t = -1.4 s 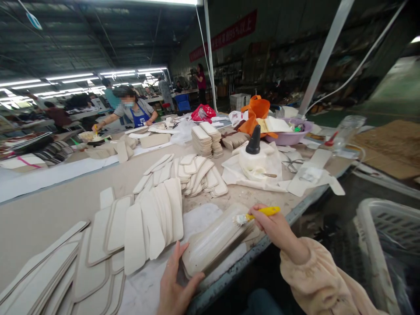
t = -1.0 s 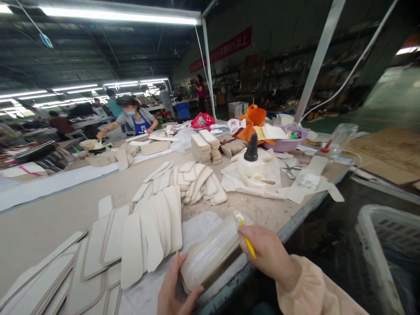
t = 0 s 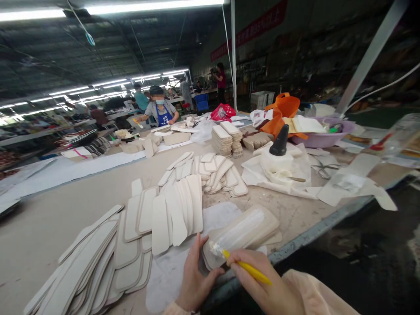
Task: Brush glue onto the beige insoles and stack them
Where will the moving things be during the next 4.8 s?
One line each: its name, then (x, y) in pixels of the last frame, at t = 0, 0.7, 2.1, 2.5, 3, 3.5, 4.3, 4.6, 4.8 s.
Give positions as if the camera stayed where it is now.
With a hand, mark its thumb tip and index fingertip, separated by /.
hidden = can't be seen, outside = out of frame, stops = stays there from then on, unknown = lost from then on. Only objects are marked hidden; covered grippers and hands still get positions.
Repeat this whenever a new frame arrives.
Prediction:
yellow glue brush: (241, 264) (266, 234) (302, 220) (296, 220) (294, 218) (282, 213) (270, 212) (267, 212) (267, 211)
thin white insole liner: (159, 225) (159, 225) (159, 225) (159, 225) (158, 221) (186, 226) (237, 235) stops
left hand: (218, 266)/(199, 235) (217, 264)/(197, 233) (162, 252)/(165, 244) (159, 253)/(163, 252) (152, 249)/(154, 250) unknown
right hand: (234, 268)/(229, 275) (262, 234)/(257, 231) (291, 218)/(289, 212) (286, 218)/(283, 213) (285, 215)/(281, 209) (280, 216)/(272, 210) (258, 216)/(263, 212) (257, 217)/(259, 211) (257, 217)/(258, 211)

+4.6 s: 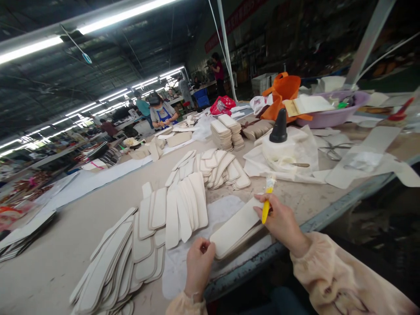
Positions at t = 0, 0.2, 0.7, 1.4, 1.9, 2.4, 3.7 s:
yellow glue brush: (267, 202) (267, 202) (268, 201) (268, 197) (242, 226) (274, 199) (262, 235)
beige insole: (239, 234) (239, 234) (239, 234) (239, 234) (239, 234) (244, 225) (209, 248)
thin white insole liner: (237, 227) (236, 228) (235, 228) (235, 227) (236, 227) (235, 226) (213, 240)
left hand: (213, 244)/(212, 251) (212, 242)/(210, 241) stops
right hand: (257, 208)/(259, 202) (257, 208)/(258, 202) (261, 208)/(259, 199) (266, 202)/(261, 195) (237, 247)/(236, 232) (265, 204)/(265, 195) (249, 242)/(258, 244)

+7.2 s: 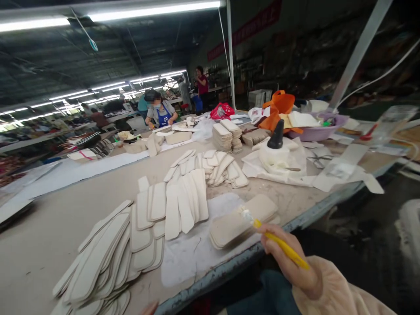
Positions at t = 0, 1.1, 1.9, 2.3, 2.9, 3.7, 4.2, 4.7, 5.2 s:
yellow glue brush: (274, 238) (239, 226) (273, 213) (239, 247) (297, 198) (290, 205) (294, 207) (293, 192) (273, 187)
thin white insole liner: (172, 213) (172, 213) (172, 213) (172, 213) (172, 213) (172, 213) (172, 213) (221, 218) (244, 215)
left hand: (172, 258)/(175, 257) (226, 244)/(208, 217) (226, 241)/(209, 217) (223, 242)/(207, 218) (224, 243)/(210, 218) (228, 248)/(212, 220) (190, 228)/(187, 222) (196, 226)/(194, 224) (219, 223)/(218, 232)
right hand: (269, 243)/(261, 232) (232, 221)/(232, 230) (268, 210)/(267, 212) (231, 242)/(232, 251) (289, 192)/(286, 197) (280, 199)/(275, 204) (289, 199)/(280, 201) (288, 192)/(283, 188) (261, 189)/(266, 184)

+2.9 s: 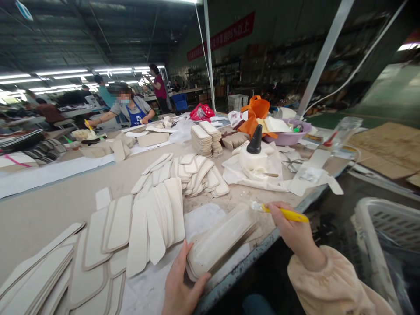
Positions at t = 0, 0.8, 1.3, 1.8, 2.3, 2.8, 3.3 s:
yellow glue brush: (280, 212) (273, 220) (277, 223) (276, 206) (256, 199) (250, 201) (247, 203)
thin white insole liner: (138, 236) (138, 236) (138, 236) (198, 246) (225, 234) (223, 238) (222, 239)
left hand: (203, 271)/(186, 242) (207, 277)/(187, 245) (159, 257)/(156, 249) (158, 274)/(158, 266) (196, 249)/(194, 261) (197, 252)/(196, 263) (196, 253)/(195, 264)
right hand: (271, 205)/(269, 210) (263, 214)/(257, 219) (272, 214)/(263, 215) (272, 208)/(266, 201) (242, 202)/(248, 195) (238, 207)/(242, 199) (238, 209)/(241, 201)

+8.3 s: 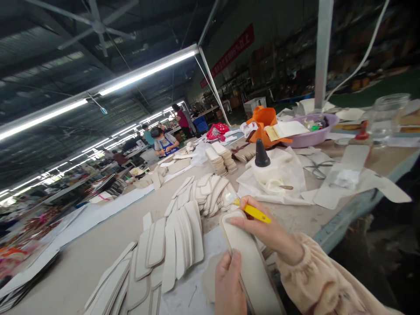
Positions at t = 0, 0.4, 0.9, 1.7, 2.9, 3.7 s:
yellow glue brush: (248, 208) (245, 215) (243, 218) (242, 219) (246, 211) (232, 240)
beige insole: (250, 264) (246, 259) (246, 262) (245, 263) (232, 269) (234, 279)
thin white insole liner: (250, 263) (246, 258) (246, 261) (245, 262) (232, 268) (234, 278)
right hand: (234, 219)/(243, 213) (230, 223)/(240, 219) (228, 228)/(238, 221) (228, 225)/(238, 220) (237, 218)/(244, 212) (224, 256)/(227, 243)

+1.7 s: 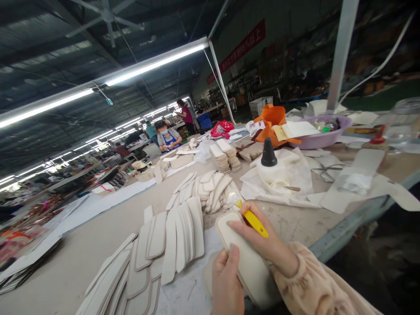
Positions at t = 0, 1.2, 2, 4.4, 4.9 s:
yellow glue brush: (249, 215) (252, 207) (234, 236) (289, 181) (289, 179)
beige insole: (247, 259) (233, 264) (233, 274) (147, 238) (147, 238)
thin white insole liner: (247, 258) (232, 263) (233, 273) (147, 236) (147, 236)
left hand: (237, 244)/(246, 241) (215, 296)/(217, 304) (211, 293)/(210, 305) unknown
right hand: (234, 220)/(244, 215) (241, 214)/(249, 209) (225, 251)/(228, 239) (278, 179)/(279, 182) (282, 175)/(283, 181)

